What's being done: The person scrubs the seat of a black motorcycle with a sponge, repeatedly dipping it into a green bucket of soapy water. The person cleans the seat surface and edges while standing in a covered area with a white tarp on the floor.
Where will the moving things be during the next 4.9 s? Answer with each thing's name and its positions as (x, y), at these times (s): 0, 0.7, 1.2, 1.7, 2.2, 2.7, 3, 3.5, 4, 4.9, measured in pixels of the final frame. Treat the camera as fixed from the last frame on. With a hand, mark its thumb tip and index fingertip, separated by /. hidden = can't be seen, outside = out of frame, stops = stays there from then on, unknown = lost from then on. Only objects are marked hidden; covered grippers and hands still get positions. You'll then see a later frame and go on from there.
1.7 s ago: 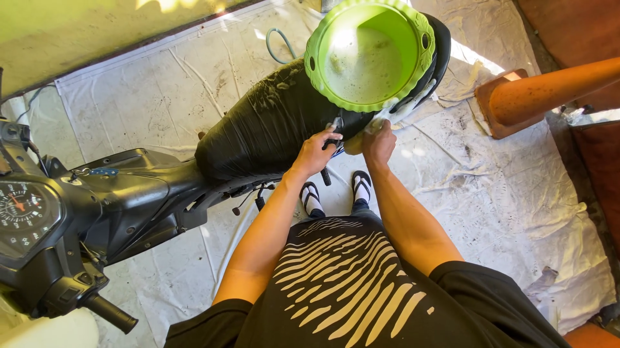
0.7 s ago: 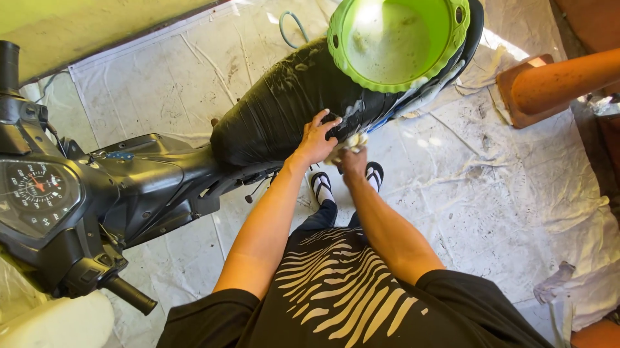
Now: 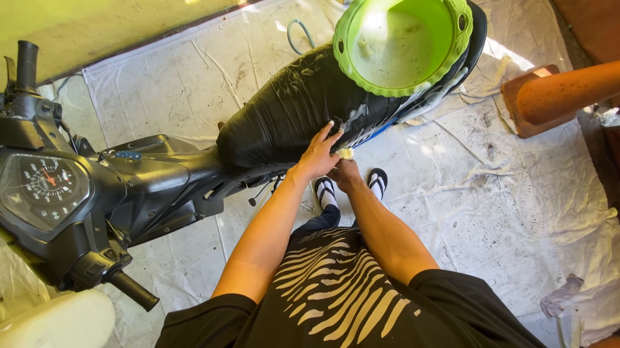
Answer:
yellow sponge: (344, 155) (354, 150) (368, 142) (372, 134) (378, 131) (359, 144) (441, 97) (357, 148) (331, 163) (321, 164)
left hand: (335, 157)/(343, 132) (336, 153)/(343, 133) (335, 153)/(342, 132) (337, 152)/(344, 134) (337, 152)/(343, 133) (337, 152)/(343, 133) (339, 151)/(345, 133) (337, 155)/(342, 142) (315, 186)/(314, 179) (284, 188)/(285, 182)
right hand: (346, 153)/(346, 149) (356, 145)/(360, 144) (378, 136)/(381, 135) (376, 131)/(382, 125) (388, 126)/(392, 120) (368, 138)/(374, 133) (457, 89)/(456, 89) (362, 147)/(363, 144) (336, 157)/(343, 155) (324, 166)/(332, 162)

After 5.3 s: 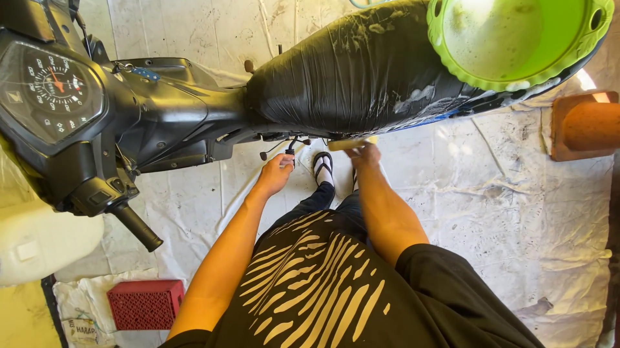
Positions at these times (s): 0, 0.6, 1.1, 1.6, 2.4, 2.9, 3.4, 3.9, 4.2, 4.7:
yellow sponge: (352, 143) (402, 132) (433, 127) (499, 109) (526, 100) (517, 122) (415, 134) (436, 135) (498, 132) (462, 114)
left hand: (292, 165)/(295, 157) (342, 148)/(348, 137) (414, 131)/(424, 120) (429, 117)/(436, 99) (428, 123)/(436, 103) (426, 123)/(435, 100) (422, 121)/(435, 99) (420, 121)/(437, 98) (431, 124)/(444, 113) (453, 138)/(453, 111)
right hand: (366, 140)/(367, 144) (418, 131)/(422, 130) (455, 122)/(455, 122) (487, 120)/(491, 112) (506, 100)/(512, 99) (532, 127)/(535, 120) (437, 130)/(436, 129) (455, 132)/(459, 132) (527, 129)/(522, 132) (489, 95)/(502, 99)

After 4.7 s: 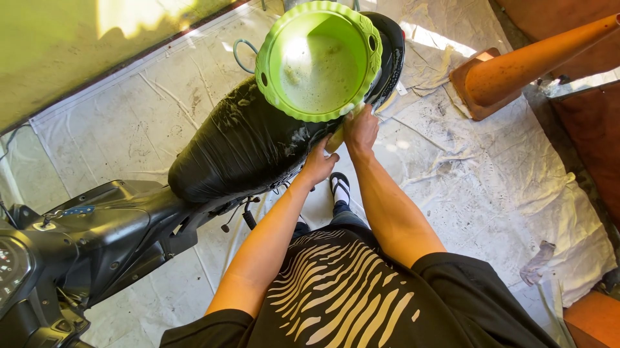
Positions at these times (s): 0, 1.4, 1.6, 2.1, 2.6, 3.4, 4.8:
yellow sponge: (340, 133) (320, 152) (312, 163) (331, 136) (368, 124) (352, 134) (313, 164)
left hand: (336, 157)/(331, 135) (314, 165)/(311, 162) (301, 175)/(299, 171) (311, 160)/(308, 147) (318, 165)/(317, 158) (354, 140)/(345, 123) (264, 191)/(265, 181)
right hand: (350, 112)/(362, 111) (325, 150)/(331, 144) (315, 162)/(320, 158) (328, 137)/(344, 133) (368, 130)/(373, 121) (361, 132)/(366, 127) (321, 155)/(329, 154)

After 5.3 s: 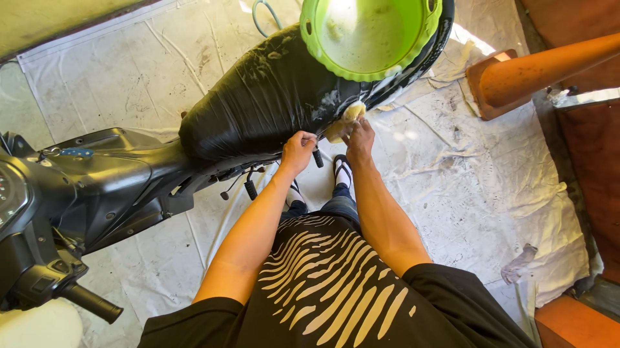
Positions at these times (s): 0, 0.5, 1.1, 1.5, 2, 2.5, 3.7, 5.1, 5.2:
yellow sponge: (344, 123) (416, 81) (435, 63) (435, 73) (349, 145) (317, 146) (328, 140) (347, 130) (380, 112)
left hand: (314, 141)/(315, 137) (357, 121)/(356, 115) (373, 124)/(365, 112) (366, 133)/(357, 121) (333, 150)/(326, 138) (301, 153)/(301, 142) (311, 154)/(300, 122) stops
right hand: (354, 121)/(357, 114) (422, 77)/(421, 78) (421, 75)/(433, 62) (419, 77)/(422, 78) (356, 142)/(355, 133) (317, 154)/(321, 146) (340, 135)/(343, 125) (358, 125)/(364, 118) (392, 108)/(400, 100)

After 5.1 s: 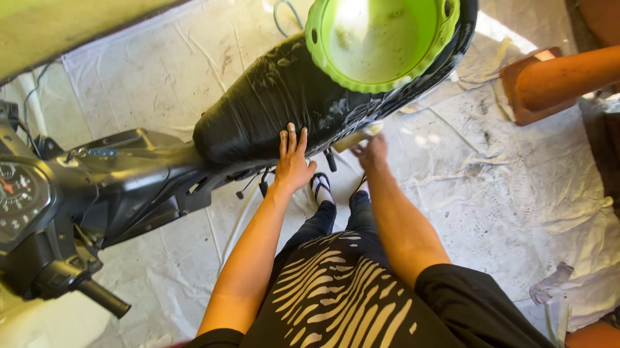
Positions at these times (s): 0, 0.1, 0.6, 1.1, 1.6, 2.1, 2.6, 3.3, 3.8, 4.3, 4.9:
yellow sponge: (356, 137) (390, 120) (449, 118) (531, 88) outside outside outside outside outside outside (269, 29)
left hand: (311, 165)/(302, 130) (314, 161)/(304, 131) (387, 143)/(392, 127) (469, 76)/(457, 52) (460, 0)/(431, 9) outside/(404, 8) outside outside outside outside (301, 5)/(314, 29)
right hand: (366, 133)/(374, 126) (402, 116)/(412, 108) (462, 120)/(473, 110) (542, 91)/(545, 77) outside outside outside outside outside outside/(301, 0) (259, 33)/(259, 39)

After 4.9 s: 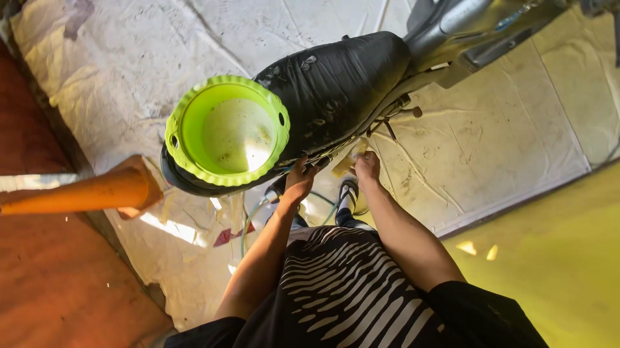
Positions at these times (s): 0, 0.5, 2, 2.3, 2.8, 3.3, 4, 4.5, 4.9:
yellow sponge: (350, 159) (325, 157) (338, 146) (328, 154) (325, 159) (316, 167) (299, 164) (284, 181) (291, 169)
left hand: (317, 165)/(306, 156) (292, 164)/(285, 165) (328, 144)/(317, 162) (322, 154)/(317, 169) (317, 158)/(313, 160) (301, 161)/(295, 163) (297, 158)/(286, 168) (275, 178)/(272, 186) (275, 167)/(277, 174)
right hand: (357, 152)/(359, 151) (330, 148)/(335, 148) (353, 154)/(342, 144) (355, 132)/(345, 125) (342, 140)/(326, 117) (344, 143)/(326, 118) stops

